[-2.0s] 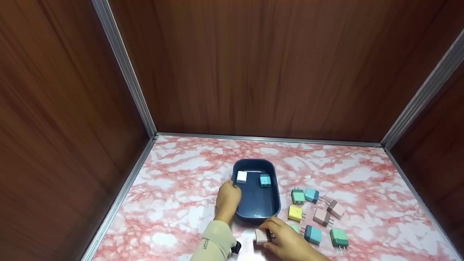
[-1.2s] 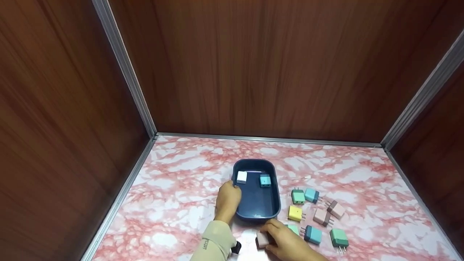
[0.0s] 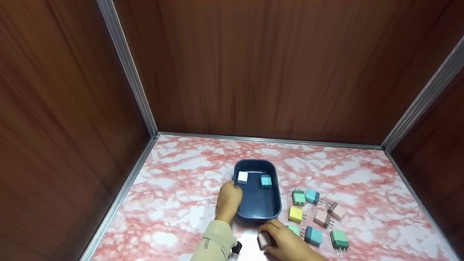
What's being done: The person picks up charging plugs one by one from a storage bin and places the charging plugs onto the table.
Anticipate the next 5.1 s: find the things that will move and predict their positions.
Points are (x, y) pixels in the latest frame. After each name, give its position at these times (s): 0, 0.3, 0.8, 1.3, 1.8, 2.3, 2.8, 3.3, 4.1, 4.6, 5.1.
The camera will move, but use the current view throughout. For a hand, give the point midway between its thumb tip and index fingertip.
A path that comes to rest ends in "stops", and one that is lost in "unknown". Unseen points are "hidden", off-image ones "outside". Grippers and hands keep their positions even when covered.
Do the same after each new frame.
right hand: (265, 236) (262, 235) (261, 226) (265, 210) (265, 192) (263, 181) (261, 178) (262, 178) (265, 176) stops

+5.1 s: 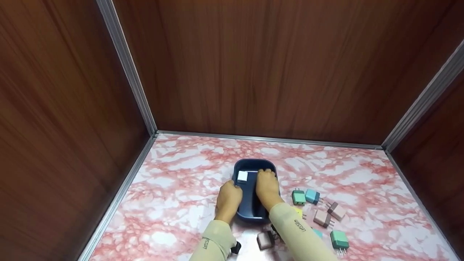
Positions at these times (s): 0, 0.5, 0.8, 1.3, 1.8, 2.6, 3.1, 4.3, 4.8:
light blue charging plug: hidden hidden hidden hidden (258, 183) (261, 184) (263, 185) (276, 205) (278, 215)
right hand: (266, 174) (265, 175) (265, 175) (264, 176) (264, 178) (264, 181) (266, 183) (277, 202) (278, 212)

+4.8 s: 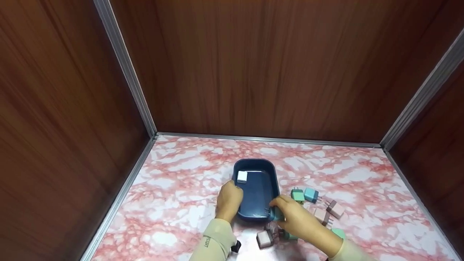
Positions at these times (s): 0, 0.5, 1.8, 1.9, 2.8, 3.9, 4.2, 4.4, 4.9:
light blue charging plug: (276, 213) (278, 223) (280, 244) (281, 246) (282, 253) stops
right hand: (277, 211) (278, 220) (281, 242) (282, 242) (278, 252) (278, 252) (277, 249) (278, 241) (272, 223)

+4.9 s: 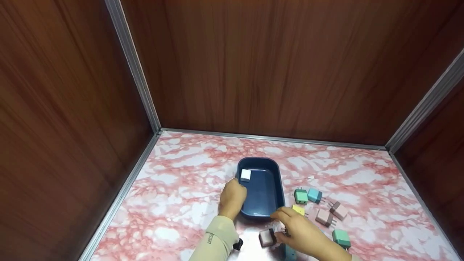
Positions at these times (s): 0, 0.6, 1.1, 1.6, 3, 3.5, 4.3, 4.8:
right hand: (276, 222) (268, 202) (264, 190) (263, 182) (255, 173) (253, 171) stops

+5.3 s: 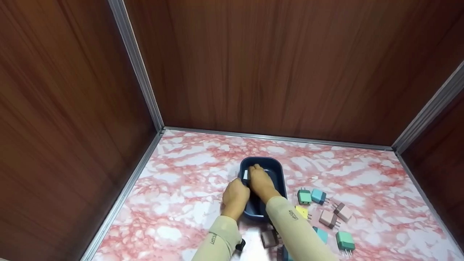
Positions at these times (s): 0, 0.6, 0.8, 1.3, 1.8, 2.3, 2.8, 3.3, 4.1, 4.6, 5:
white charging plug: (247, 175) (249, 175) (249, 175) (253, 174) (258, 172) (259, 170) (265, 167) (273, 164) (283, 163) (289, 164) (290, 166)
right hand: (254, 171) (257, 173) (257, 174) (260, 174) (264, 170) (265, 168) (270, 165) (278, 163) (288, 161) (294, 163) (295, 165)

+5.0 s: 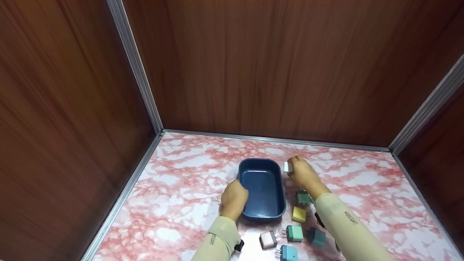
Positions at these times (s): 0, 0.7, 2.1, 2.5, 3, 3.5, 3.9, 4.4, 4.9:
white charging plug: (288, 167) (289, 174) (287, 182) stops
right hand: (293, 166) (295, 172) (294, 178) (293, 179) (293, 180) (294, 180) (293, 180) (294, 179) (291, 175)

